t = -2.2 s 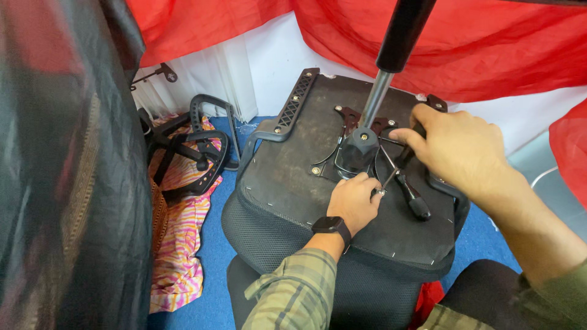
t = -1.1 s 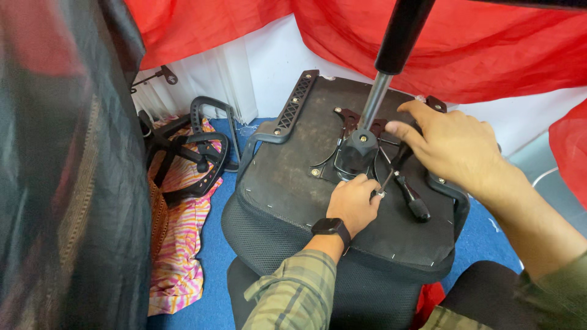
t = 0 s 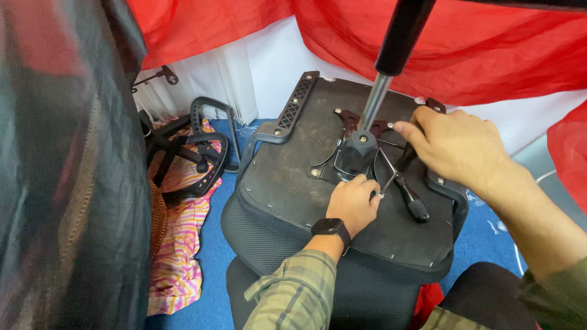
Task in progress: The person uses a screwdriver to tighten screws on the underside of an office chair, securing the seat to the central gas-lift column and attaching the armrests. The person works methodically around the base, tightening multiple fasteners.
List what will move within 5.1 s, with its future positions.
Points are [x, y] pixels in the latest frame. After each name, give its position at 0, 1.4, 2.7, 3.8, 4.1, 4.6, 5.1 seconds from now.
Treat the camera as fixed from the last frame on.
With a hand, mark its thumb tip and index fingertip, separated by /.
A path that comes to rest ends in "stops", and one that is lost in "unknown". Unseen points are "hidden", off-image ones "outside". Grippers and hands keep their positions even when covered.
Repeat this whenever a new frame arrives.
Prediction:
right hand: [405, 130]/[427, 133] [417, 142]/[421, 131] [402, 152]/[409, 138] [403, 158]/[415, 142] [413, 160]/[419, 145] [409, 163]/[417, 144] [408, 164]/[414, 146]

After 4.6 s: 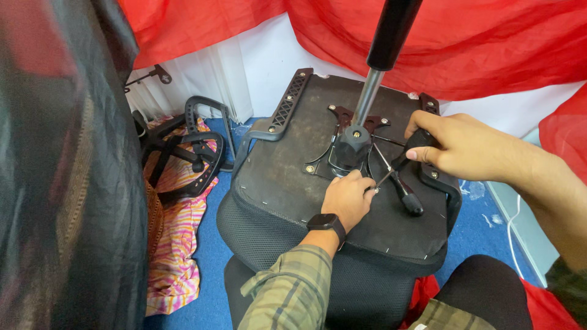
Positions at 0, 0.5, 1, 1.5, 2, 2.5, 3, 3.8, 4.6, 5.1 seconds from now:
black-handled screwdriver: [401, 160] [401, 161] [400, 161] [399, 160] [399, 161] [396, 161] [392, 160] [392, 167] [371, 192] [370, 191]
left hand: [375, 191]/[374, 187] [375, 190]/[375, 187] [376, 189]/[373, 188] [375, 188]/[374, 188] [369, 189]/[373, 188] [368, 189]/[373, 187] [369, 190]/[373, 186] [341, 176]/[332, 182] [329, 180]/[313, 159] [328, 180]/[312, 161]
right hand: [405, 157]/[413, 138] [404, 158]/[410, 140] [402, 157]/[412, 141] [404, 152]/[413, 135] [407, 155]/[409, 135] [398, 155]/[411, 138] [392, 149]/[415, 135] [392, 149]/[412, 121] [345, 160]/[378, 142] [349, 156]/[367, 136]

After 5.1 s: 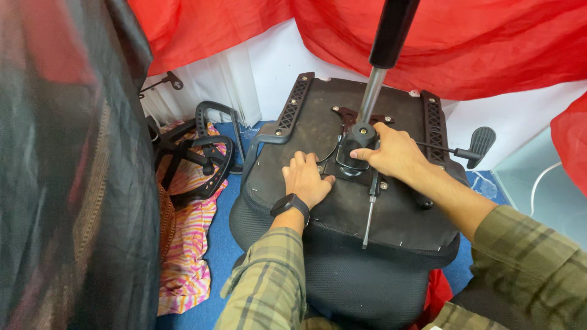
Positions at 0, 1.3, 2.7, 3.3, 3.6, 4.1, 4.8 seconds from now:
black-handled screwdriver: [374, 191] [434, 170] [335, 156] [329, 157] [330, 155] [326, 158] [324, 160]
black office chair with armrests and gas-lift column: [351, 166] [365, 159] stops
left hand: [333, 179]/[317, 161] [385, 201]/[362, 181] [316, 172]/[287, 182] [316, 175]/[316, 186] stops
right hand: [354, 156]/[371, 137] [399, 151]/[410, 121] [327, 135]/[340, 125] [335, 148]/[327, 123] [322, 145]/[334, 124] [317, 148]/[329, 124] [319, 138]/[329, 125]

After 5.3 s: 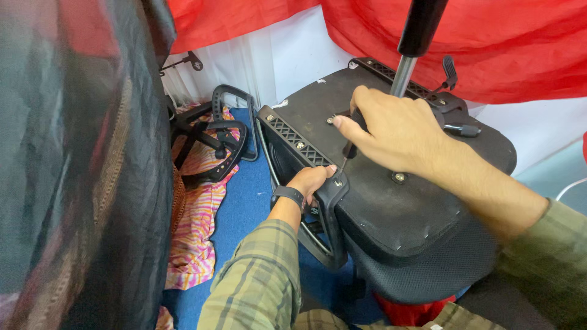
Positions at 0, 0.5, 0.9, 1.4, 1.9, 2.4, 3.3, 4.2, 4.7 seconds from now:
black-handled screwdriver: [350, 148] [350, 150] [354, 150] [372, 148] [378, 150] [375, 151] stops
left hand: [333, 167]/[333, 177] [334, 167]/[335, 176] [336, 168]/[328, 180] [352, 172]/[353, 181] stops
right hand: [342, 122]/[367, 114] [340, 124]/[360, 115] [349, 126]/[359, 115] [365, 124]/[375, 113] [374, 130]/[383, 108] [368, 131]/[382, 116] [367, 127]/[371, 114] [365, 129]/[384, 119] [368, 130]/[375, 120]

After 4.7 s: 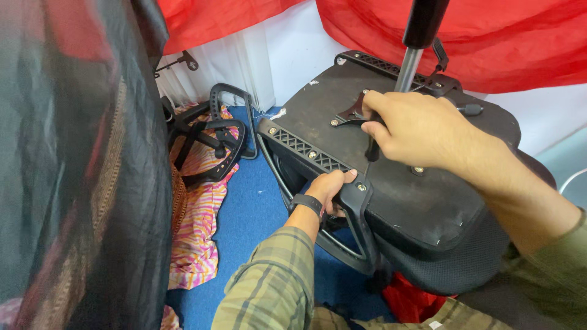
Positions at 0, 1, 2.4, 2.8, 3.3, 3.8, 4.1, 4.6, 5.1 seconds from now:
right hand: [368, 128]/[374, 117] [375, 115]/[391, 111] [370, 126]/[370, 113] [370, 120]/[392, 106] [376, 140]/[364, 122] [378, 140]/[374, 123] [374, 142]/[373, 122] [376, 147]/[376, 125] [389, 152]/[378, 129]

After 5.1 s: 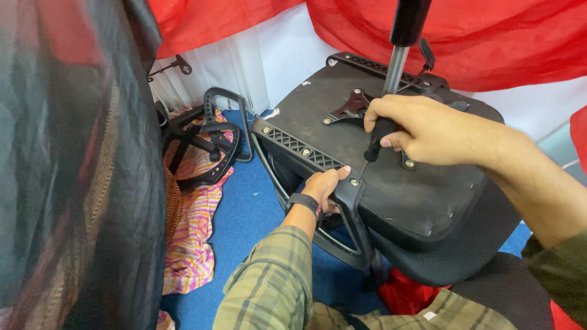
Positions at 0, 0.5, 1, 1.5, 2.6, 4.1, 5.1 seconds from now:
black-handled screwdriver: [373, 149] [368, 151] [374, 151] [371, 151] [420, 141] hidden [402, 125]
left hand: [348, 168]/[346, 180] [348, 169]/[345, 180] [347, 168]/[346, 182] [347, 168]/[346, 183] [349, 168]/[335, 180] [361, 173]/[341, 189] [335, 162]/[323, 181]
right hand: [381, 148]/[370, 126] [376, 152]/[365, 130] [373, 146]/[377, 124] [370, 140]/[372, 115] [444, 114]/[443, 118] unknown

